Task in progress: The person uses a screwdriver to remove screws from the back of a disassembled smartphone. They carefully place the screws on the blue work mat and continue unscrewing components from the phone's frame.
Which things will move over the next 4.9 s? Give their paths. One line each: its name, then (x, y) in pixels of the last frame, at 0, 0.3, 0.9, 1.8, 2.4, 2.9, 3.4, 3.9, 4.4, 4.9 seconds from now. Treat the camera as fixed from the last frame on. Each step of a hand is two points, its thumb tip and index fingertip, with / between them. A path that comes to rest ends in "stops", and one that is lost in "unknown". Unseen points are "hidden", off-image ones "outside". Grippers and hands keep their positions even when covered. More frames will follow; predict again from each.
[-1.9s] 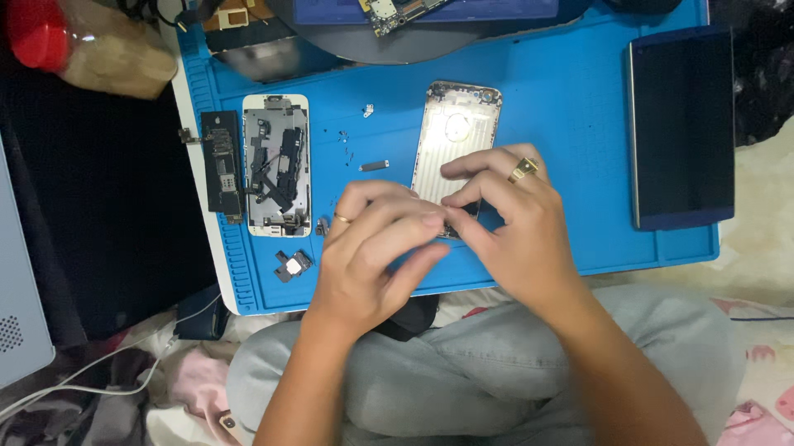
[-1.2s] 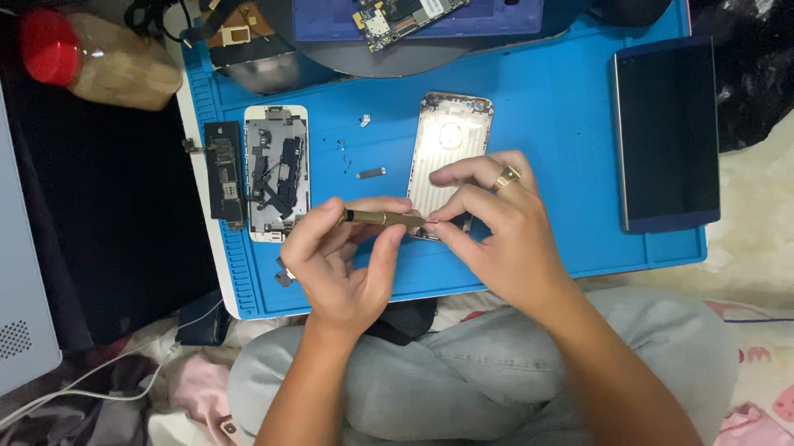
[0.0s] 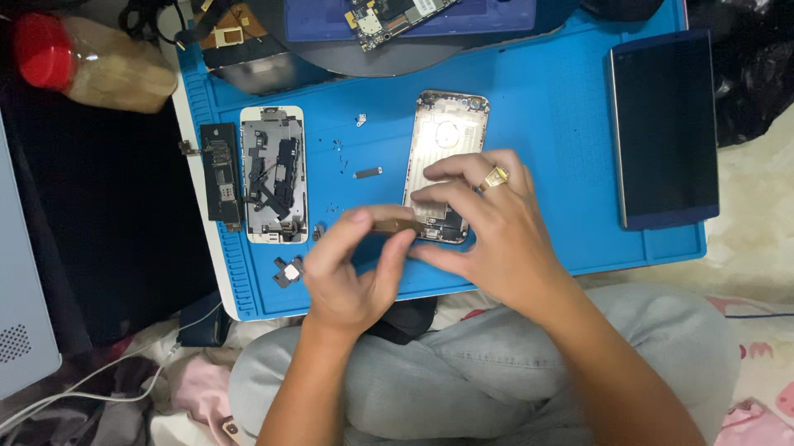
gold precision screwdriver: (395, 225) (414, 228) hidden hidden (276, 173) (348, 180) (390, 221) (409, 223) (317, 208) (258, 229)
small dark rectangular vibration motor: (367, 172) (367, 172) (367, 172) (367, 172) (367, 172) (370, 172) (412, 216) (429, 218) (423, 219) (420, 219)
left hand: (405, 238)/(366, 211) (419, 239)/(398, 218) (424, 253)/(444, 250) (435, 257)/(475, 262) (304, 204)/(252, 162) (362, 182)/(357, 162) (402, 220)/(407, 207) (418, 225)/(410, 218) (318, 195)/(337, 184) (272, 213)/(304, 193)
right hand: (401, 244)/(417, 200) (413, 232)/(421, 199) (420, 232)/(422, 200) (425, 207)/(419, 197) (411, 242)/(419, 199) (412, 245)/(418, 190) (426, 251)/(420, 182) (423, 246)/(424, 195) (424, 220)/(427, 215) (422, 220)/(430, 216)

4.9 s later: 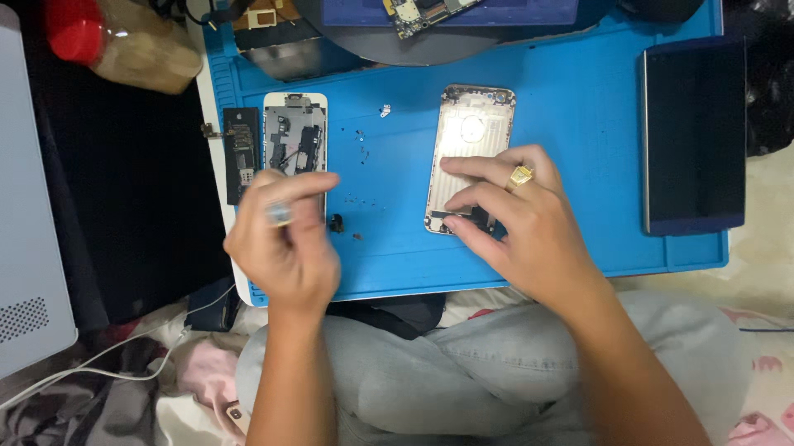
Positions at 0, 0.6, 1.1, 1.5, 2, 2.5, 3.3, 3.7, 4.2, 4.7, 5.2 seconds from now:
gold precision screwdriver: (285, 214) (253, 167) (280, 166) (285, 165) (310, 187) (380, 197) (383, 198) (383, 200) (372, 200) (395, 204) (405, 206)
left hand: (302, 199)/(331, 181) (280, 162)/(260, 142) (310, 165)/(294, 152) (316, 167)/(302, 153) (343, 184)/(320, 164) (405, 202)/(385, 182) (410, 205)/(392, 185) (414, 207)/(394, 185) (405, 208)/(341, 164) (420, 213)/(383, 182) (424, 212)/(389, 189)

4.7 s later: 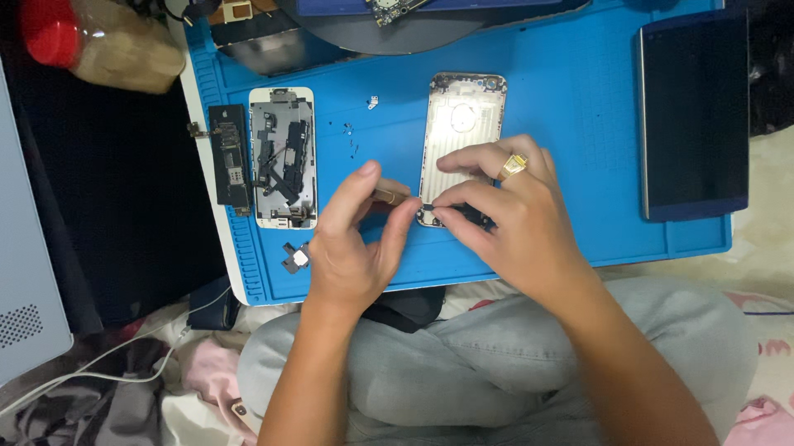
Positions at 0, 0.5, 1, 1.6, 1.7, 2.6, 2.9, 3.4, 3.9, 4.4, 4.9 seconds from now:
gold precision screwdriver: (386, 196) (396, 198) hidden hidden hidden hidden hidden (269, 159) (277, 157) (355, 199) (375, 197)
left hand: (413, 205)/(371, 174) (417, 203)/(378, 182) (422, 209)/(414, 195) (415, 218)/(409, 193) (408, 207)/(413, 199) (404, 220)/(435, 206) (405, 219)/(442, 198) (286, 165)/(221, 120) (298, 166)/(243, 120) (376, 202)/(311, 165) (396, 203)/(334, 169)

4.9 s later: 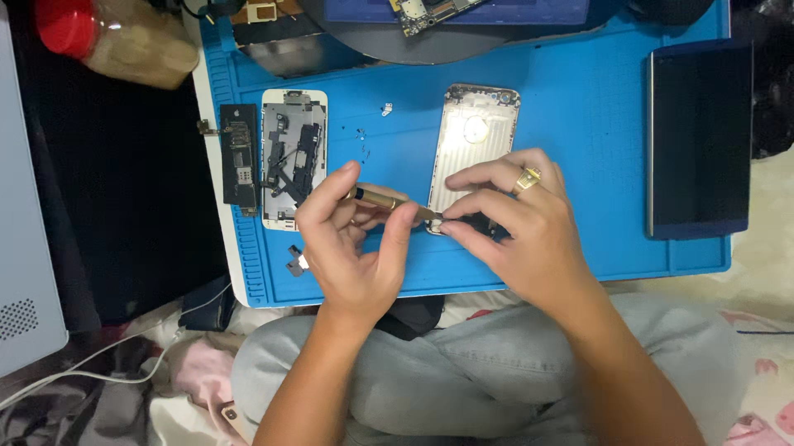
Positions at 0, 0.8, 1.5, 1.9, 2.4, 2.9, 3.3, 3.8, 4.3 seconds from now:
gold precision screwdriver: (391, 203) (392, 203) (414, 216) (419, 215) (445, 218) (413, 210) (402, 201) stops
left hand: (410, 210)/(351, 173) (409, 209)/(353, 173) (433, 226)/(391, 202) (438, 224)/(401, 205) (451, 223)/(437, 209) (418, 222)/(373, 188) (409, 208)/(355, 174) stops

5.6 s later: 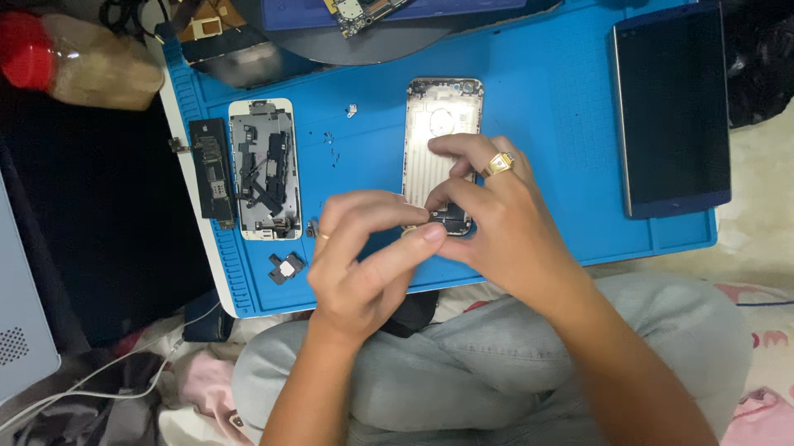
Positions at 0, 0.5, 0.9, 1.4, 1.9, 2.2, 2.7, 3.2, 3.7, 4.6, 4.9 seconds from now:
gold precision screwdriver: hidden hidden hidden hidden hidden hidden hidden hidden (242, 208) (244, 187) (247, 186)
left hand: (421, 237)/(436, 228) (417, 226)/(431, 214) (419, 226)/(434, 217) (433, 244)/(451, 226) (420, 243)/(468, 229) (417, 220)/(464, 225) (426, 239)/(456, 228) (402, 248)/(439, 218) (244, 208)/(160, 183) (241, 184)/(198, 153) (247, 181)/(201, 151)
right hand: (414, 221)/(435, 211) (413, 223)/(439, 203) (416, 217)/(436, 211) (430, 199)/(440, 213) (428, 199)/(431, 213) (430, 204)/(429, 217) (426, 202)/(425, 206) (433, 228)/(429, 204) (423, 231)/(422, 209) (415, 228)/(419, 209) (416, 228)/(420, 207)

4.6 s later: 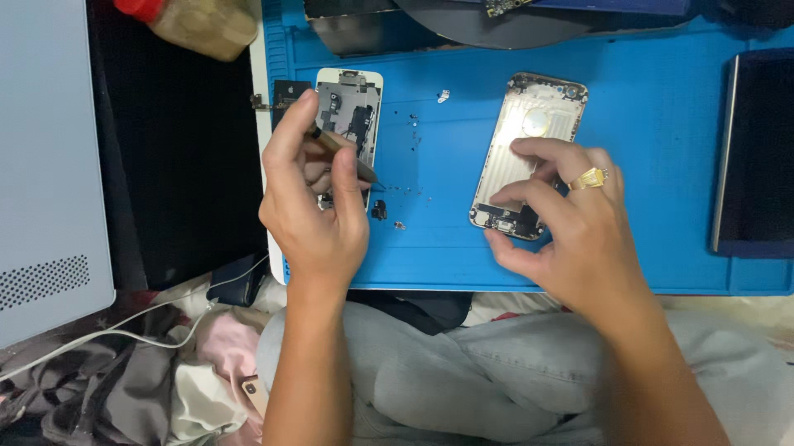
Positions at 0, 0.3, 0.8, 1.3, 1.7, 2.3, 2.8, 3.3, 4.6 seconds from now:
gold precision screwdriver: (344, 151) (345, 151) (349, 150) (351, 152) (438, 190) (452, 189) (456, 190) (460, 194) (479, 213)
left hand: (339, 148)/(310, 108) (345, 146)/(312, 107) (349, 146)/(318, 106) (351, 148)/(310, 108) (428, 193)/(394, 151) (446, 191)/(413, 151) (449, 194)/(419, 151) (454, 197)/(422, 158) (486, 224)/(468, 205)
right hand: (487, 225)/(500, 206) (488, 225)/(501, 204) (489, 225)/(500, 207) (486, 226)/(499, 205) (482, 224)/(498, 209) (483, 219)/(508, 219) (483, 219)/(510, 220) (479, 223)/(509, 220) (500, 227)/(507, 214)

